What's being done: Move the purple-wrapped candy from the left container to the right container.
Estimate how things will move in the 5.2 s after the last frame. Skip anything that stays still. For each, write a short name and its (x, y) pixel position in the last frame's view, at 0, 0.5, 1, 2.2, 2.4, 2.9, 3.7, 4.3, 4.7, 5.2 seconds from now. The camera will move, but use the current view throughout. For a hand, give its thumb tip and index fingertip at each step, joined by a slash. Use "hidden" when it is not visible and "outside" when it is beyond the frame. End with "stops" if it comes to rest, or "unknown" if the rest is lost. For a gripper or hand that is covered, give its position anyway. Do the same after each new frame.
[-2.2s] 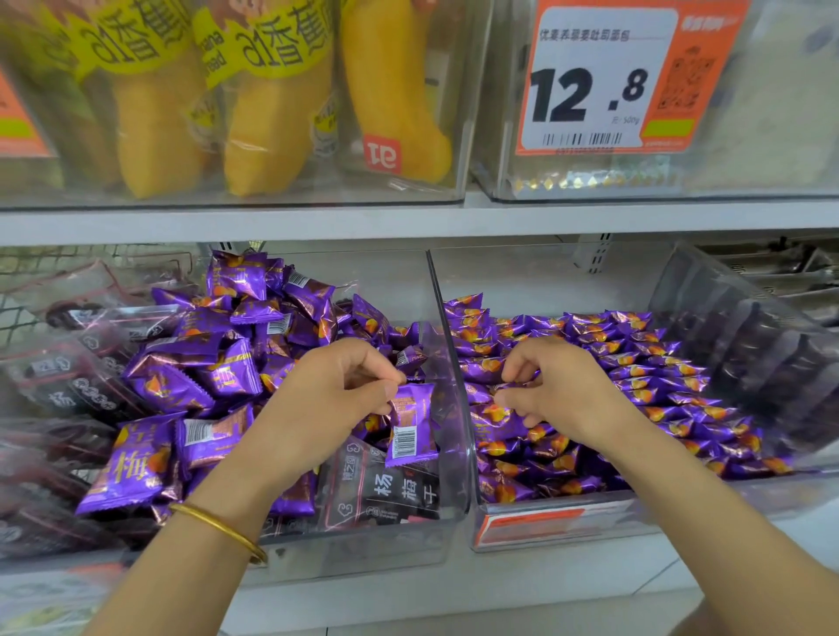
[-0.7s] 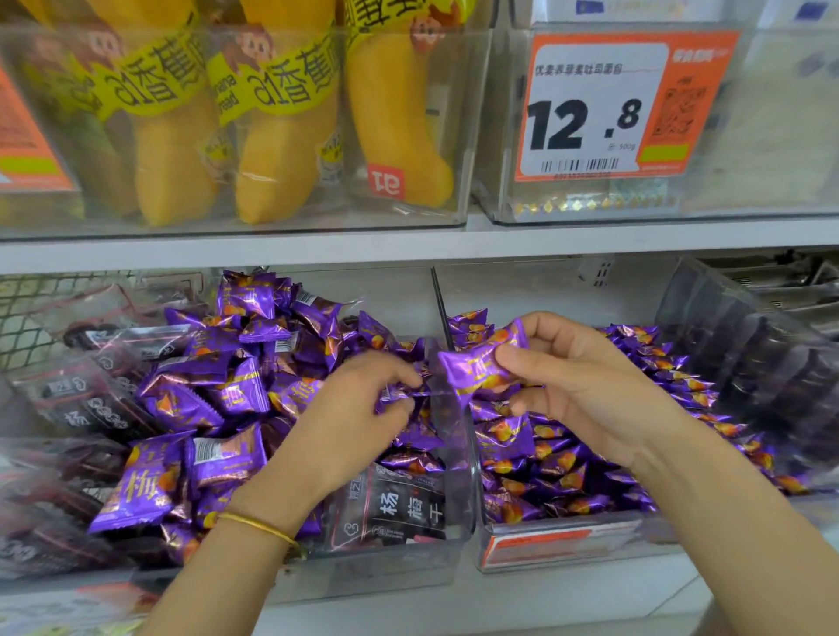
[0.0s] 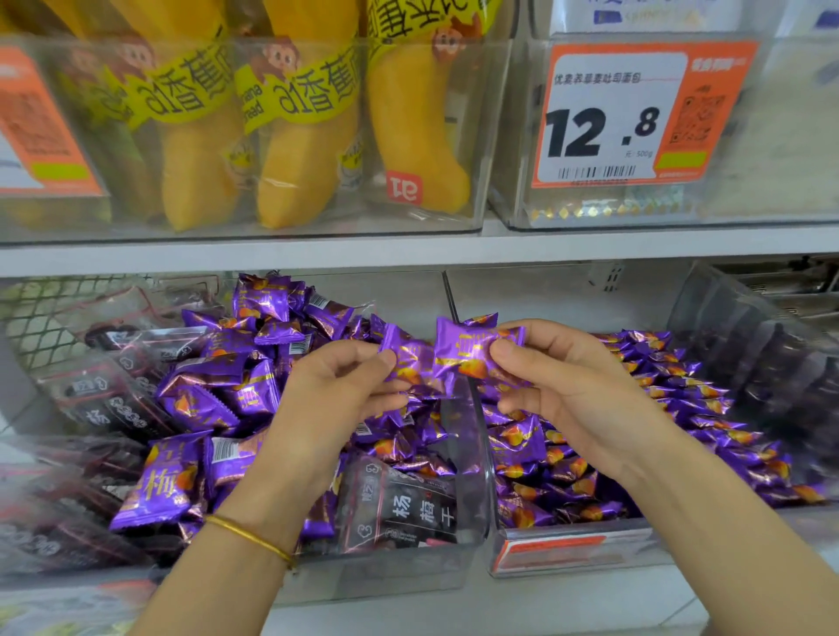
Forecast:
purple-wrapped candy: (475, 349) (486, 340) (546, 327) (566, 473) (552, 472) (522, 482) (535, 502) stops
purple-wrapped candy: (414, 363) (442, 327) (493, 320) hidden hidden hidden hidden hidden hidden hidden
purple-wrapped candy: hidden hidden hidden hidden hidden hidden hidden hidden (394, 400) (423, 356)
left hand: (391, 356)/(396, 366) (334, 335)/(355, 297) (334, 317)/(343, 305) (495, 388)/(513, 378) (481, 378)/(504, 368) (435, 361)/(459, 350) (382, 375)/(405, 360) (400, 442)/(403, 395) (411, 408)/(395, 385) (415, 379)/(430, 335)
right hand: (494, 359)/(479, 351) (501, 347)/(493, 327) (582, 344)/(549, 309) (563, 471)/(550, 456) (552, 468)/(540, 450) (521, 480)/(539, 455) (539, 483)/(570, 445) (515, 402)/(527, 393) (511, 375)/(515, 362) (437, 376)/(431, 323)

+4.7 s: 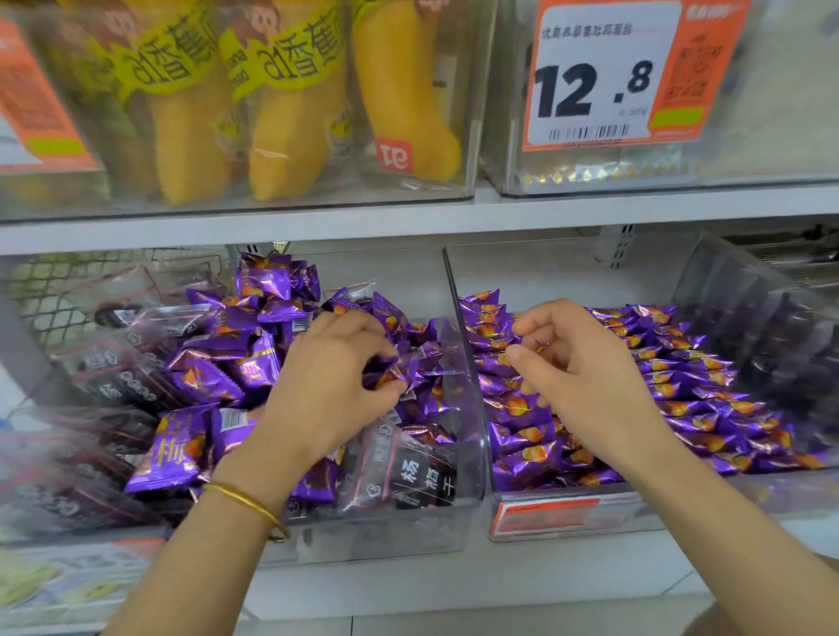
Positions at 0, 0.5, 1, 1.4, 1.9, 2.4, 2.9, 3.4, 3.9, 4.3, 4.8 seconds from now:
purple-wrapped candy: (393, 372) (407, 323) (468, 313) (524, 316) (562, 353) (595, 464) (614, 415) (521, 411) (606, 407) (598, 441) (616, 358)
purple-wrapped candy: hidden (399, 291) (417, 313) (434, 328) (496, 332) (547, 464) (536, 485) stops
left hand: (410, 380)/(395, 359) (408, 346)/(423, 303) (415, 346)/(414, 301) (411, 324)/(398, 324) (492, 348)/(505, 328) (499, 349)/(524, 333) (483, 349)/(514, 331) (471, 343)/(499, 321) (470, 345)/(497, 326) (473, 345)/(500, 326) (462, 333)/(480, 305)
right hand: (507, 345)/(511, 332) (430, 343)/(425, 293) (457, 334)/(470, 297) (515, 282)/(538, 304) (550, 351)/(521, 328) (550, 450)/(543, 455) (576, 396)/(576, 398) (507, 410)/(511, 393) (584, 389)/(577, 392) (561, 416)/(572, 430) (589, 346)/(586, 343)

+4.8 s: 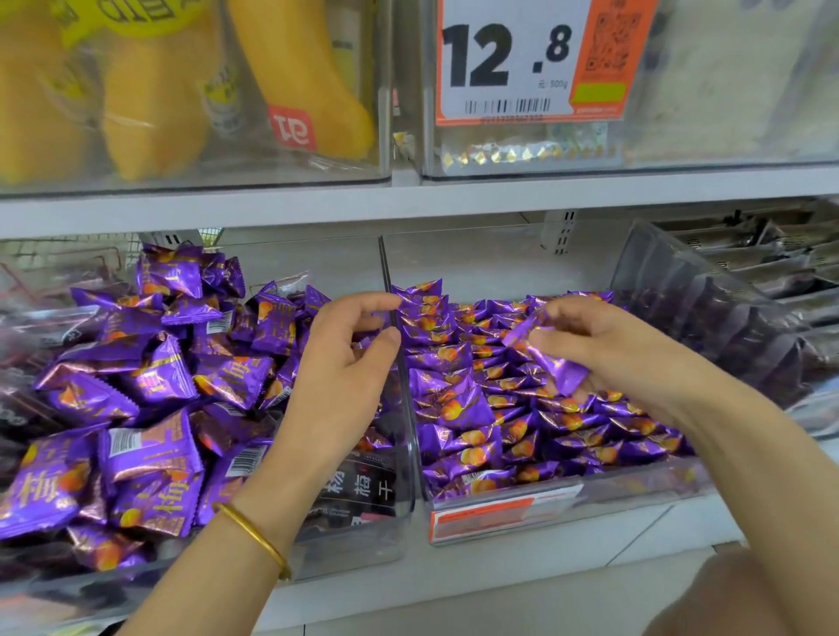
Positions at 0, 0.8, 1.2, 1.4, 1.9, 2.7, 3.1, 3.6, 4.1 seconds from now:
purple-wrapped candy: (547, 351) (458, 295) (459, 289) (459, 289) (459, 289) (459, 289) hidden hidden hidden
purple-wrapped candy pair: hidden hidden hidden hidden (361, 363) (268, 316) (310, 323) (358, 314) (509, 290)
left hand: (394, 328)/(409, 298) (316, 285)/(327, 257) (364, 344)/(372, 313) (380, 385)/(379, 326) (358, 376)/(375, 358) (289, 309)/(318, 272) (294, 295)/(328, 303) (378, 301)/(376, 279) (371, 297)/(379, 277)
right hand: (526, 337)/(524, 334) (467, 288)/(454, 276) (483, 290)/(469, 268) (487, 282)/(475, 253) (478, 318)/(479, 288) (282, 348)/(306, 266) (327, 347)/(349, 276) (360, 357)/(371, 283) (512, 308)/(509, 264)

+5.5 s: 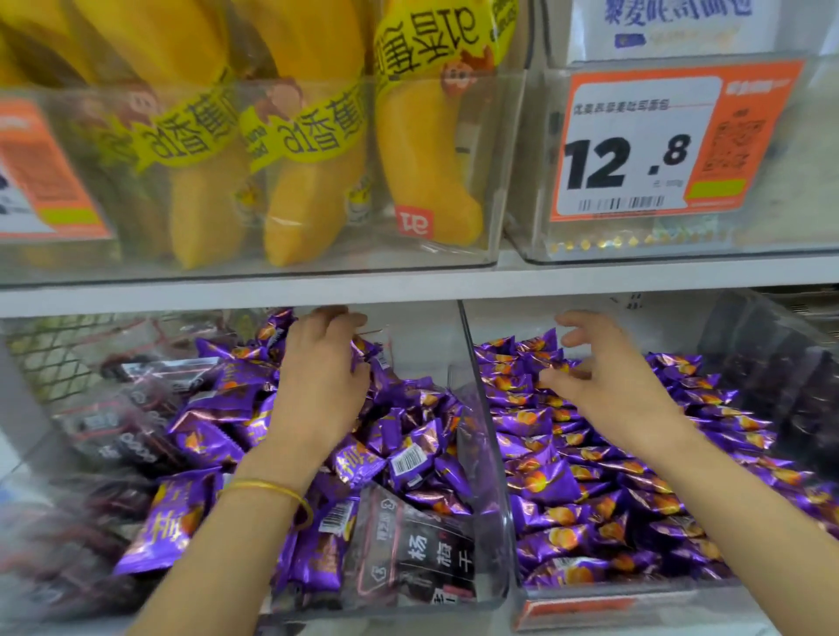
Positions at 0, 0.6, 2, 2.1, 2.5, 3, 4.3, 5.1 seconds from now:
purple-wrapped candy: hidden hidden (477, 385) (481, 387) (492, 355) (608, 334) (554, 377) (554, 363)
purple-wrapped candy pair: hidden hidden (396, 362) (406, 359) (437, 369) (436, 378) stops
left hand: (357, 361)/(358, 313) (379, 405)/(411, 351) (420, 347)/(411, 343) (429, 345)/(421, 344) (430, 345)/(441, 354) (449, 365)/(438, 341) (432, 409)/(446, 331) (431, 404)/(444, 332)
right hand: (541, 367)/(552, 313) (523, 376)/(533, 331) (468, 380)/(465, 366) (477, 386)/(466, 367) (517, 360)/(505, 346) (614, 339)/(614, 315) (556, 396)/(569, 375) (591, 360)/(585, 363)

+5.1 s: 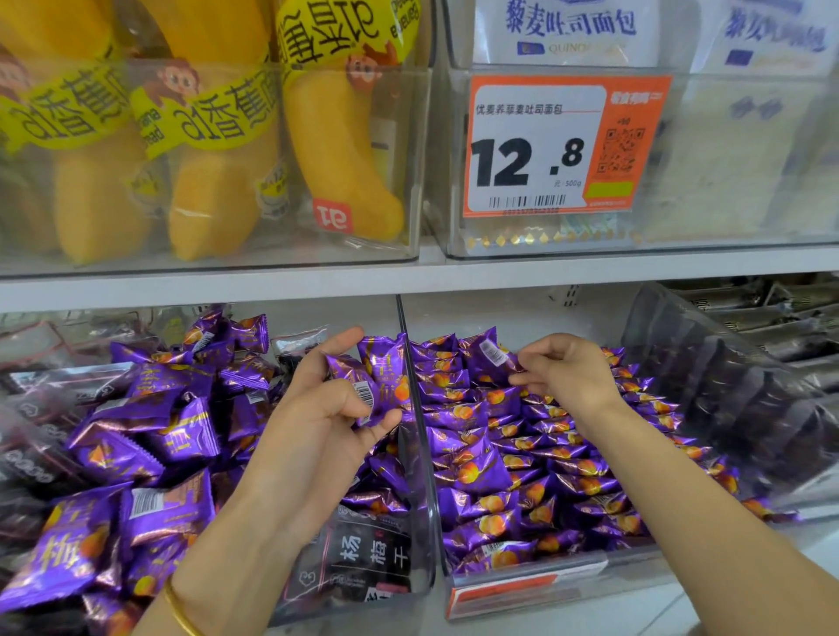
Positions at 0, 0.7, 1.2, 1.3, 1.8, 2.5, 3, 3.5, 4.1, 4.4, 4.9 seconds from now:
purple-wrapped candy pair: (371, 376) (372, 379) (377, 378) (380, 377) (389, 369) (469, 367) (524, 412) (512, 418) (510, 427) hidden hidden
left hand: (363, 401)/(376, 329) (360, 406)/(378, 330) (359, 410)/(382, 329) (360, 403)/(383, 325) (414, 397)/(386, 298) (453, 395)/(454, 343) (409, 372)/(421, 340) (333, 366)/(344, 332) (375, 453)/(386, 443) (353, 397)/(369, 384) (313, 379)/(302, 323)
right hand: (524, 354)/(518, 357) (519, 374)/(506, 352) (514, 366)/(508, 348) (517, 366)/(509, 348) (444, 340)/(439, 306) (461, 383)/(457, 329) (519, 419)/(519, 397) (500, 420)/(508, 399) (520, 374)/(511, 350) (421, 357)/(408, 340) (398, 384)/(386, 379)

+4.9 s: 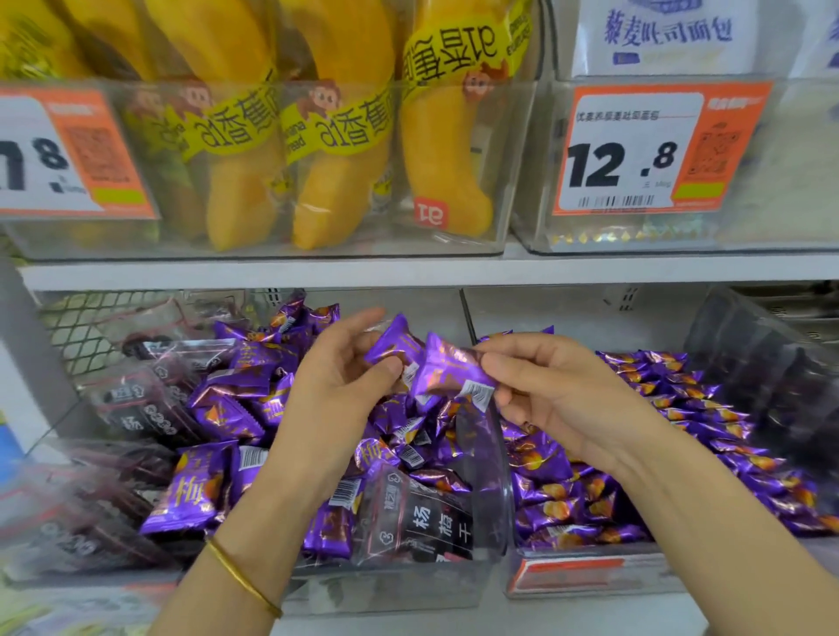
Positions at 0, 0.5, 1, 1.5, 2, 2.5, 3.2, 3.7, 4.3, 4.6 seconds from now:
purple-wrapped candy bunch: (446, 371) (462, 365) (498, 361) (484, 358) (531, 349) (666, 421) (602, 471) (590, 483) hidden hidden
purple-wrapped candy: hidden hidden hidden (407, 363) (465, 354) hidden hidden hidden hidden hidden
left hand: (396, 360)/(390, 309) (401, 372)/(432, 383) (377, 417)/(423, 392) (400, 353)/(386, 353) (477, 352)/(479, 337) (596, 410)/(601, 400) (583, 417)/(582, 414) (588, 389)/(589, 383) (376, 417)/(389, 393) (428, 457)/(415, 396)
right hand: (478, 368)/(467, 363) (492, 349)/(480, 354) (516, 345)/(513, 354) (520, 354)/(505, 356) (578, 346)/(553, 341) (708, 412)/(678, 404) (605, 451)/(604, 452) (598, 463)/(609, 450) (542, 407)/(546, 397) (499, 380)/(494, 360)

